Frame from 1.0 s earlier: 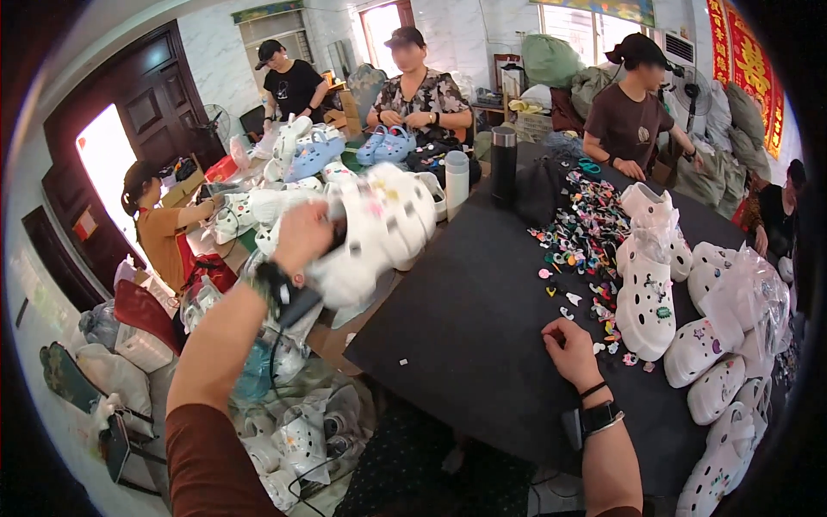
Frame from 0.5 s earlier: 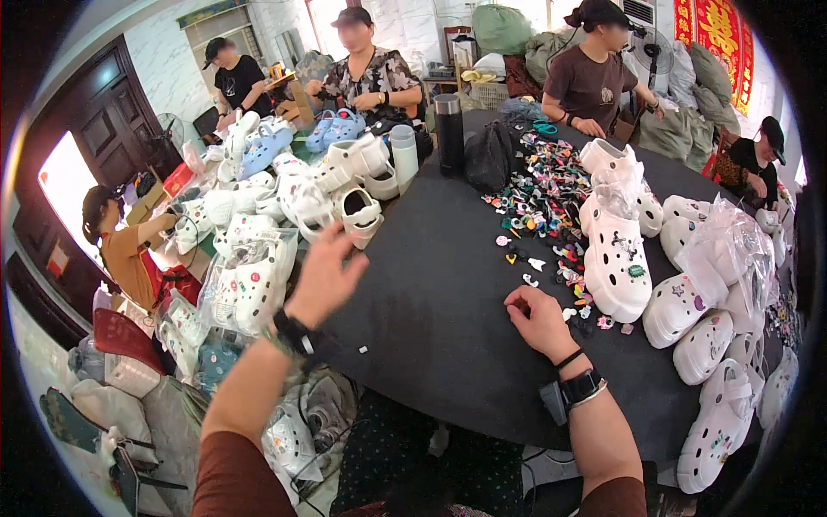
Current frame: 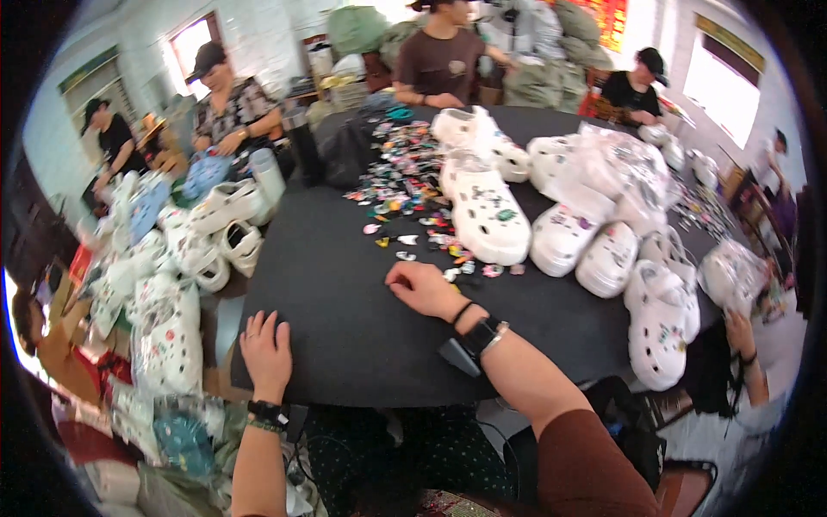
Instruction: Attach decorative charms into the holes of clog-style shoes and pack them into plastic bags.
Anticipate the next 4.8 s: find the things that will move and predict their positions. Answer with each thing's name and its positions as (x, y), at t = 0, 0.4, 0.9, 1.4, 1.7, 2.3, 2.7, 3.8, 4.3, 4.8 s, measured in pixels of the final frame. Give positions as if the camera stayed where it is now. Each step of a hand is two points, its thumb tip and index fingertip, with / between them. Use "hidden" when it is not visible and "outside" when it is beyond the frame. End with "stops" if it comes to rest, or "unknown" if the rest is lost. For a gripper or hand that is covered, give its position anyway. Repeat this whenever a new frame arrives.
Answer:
white clog with plastic stuffing: (656, 330) (656, 330) (656, 330) (656, 330) (657, 328) (529, 372) (351, 339) (358, 363) (347, 341) (336, 322)
white clog with purple star charm: (672, 265) (672, 265) (672, 265) (672, 265) (685, 254) (481, 235) (288, 280) (299, 278) stops
left hand: (286, 326)/(276, 314) (268, 311)/(271, 309) (264, 311)/(273, 310) (272, 315)/(277, 311) (276, 316)/(278, 312) (276, 316)/(279, 311) (247, 323)/(247, 308) (256, 322)/(251, 308) (251, 319)/(244, 305) (314, 283)/(301, 267)
right hand: (396, 288)/(394, 282) (400, 284)/(399, 278) (666, 270)/(668, 251) (653, 279)/(664, 250) (674, 279)/(681, 269) (559, 259)/(562, 249) (324, 293)/(320, 295) (415, 374)/(399, 310) (380, 369)/(368, 296) (364, 347)/(366, 285)

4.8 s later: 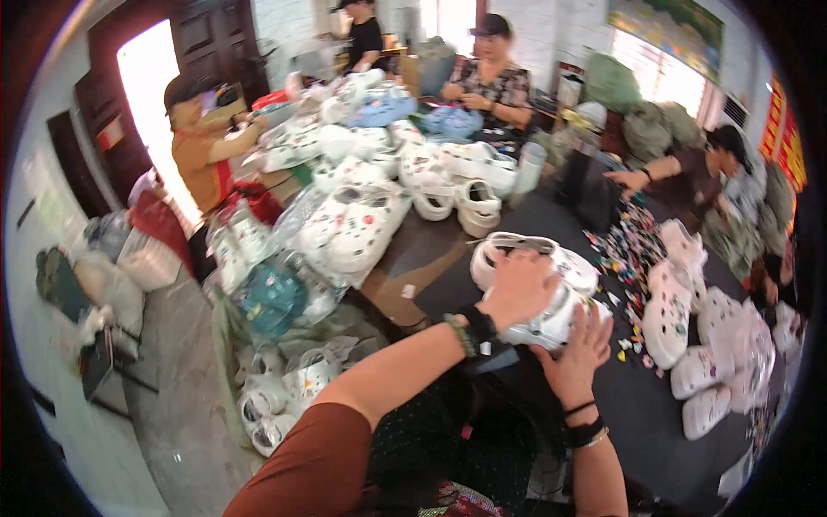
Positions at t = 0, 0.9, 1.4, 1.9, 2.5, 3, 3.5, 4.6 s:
bagged pair of white clogs: (351, 227) (351, 227) (352, 229) (375, 253) (368, 326) (442, 403) (456, 430) (485, 435)
left hand: (553, 277)/(548, 258) (368, 259)/(352, 232) (388, 231)/(368, 199) (396, 269)/(380, 257) (372, 380)/(359, 365) (413, 454)/(415, 438) (424, 470)/(425, 448) (438, 475)/(482, 426)
right hand: (538, 349)/(581, 307) (552, 358)/(588, 316) (554, 363)/(590, 319) (552, 361)/(587, 317) (547, 371)/(587, 315) (515, 461)/(495, 436) (526, 484)/(489, 478) (527, 505)/(509, 496)

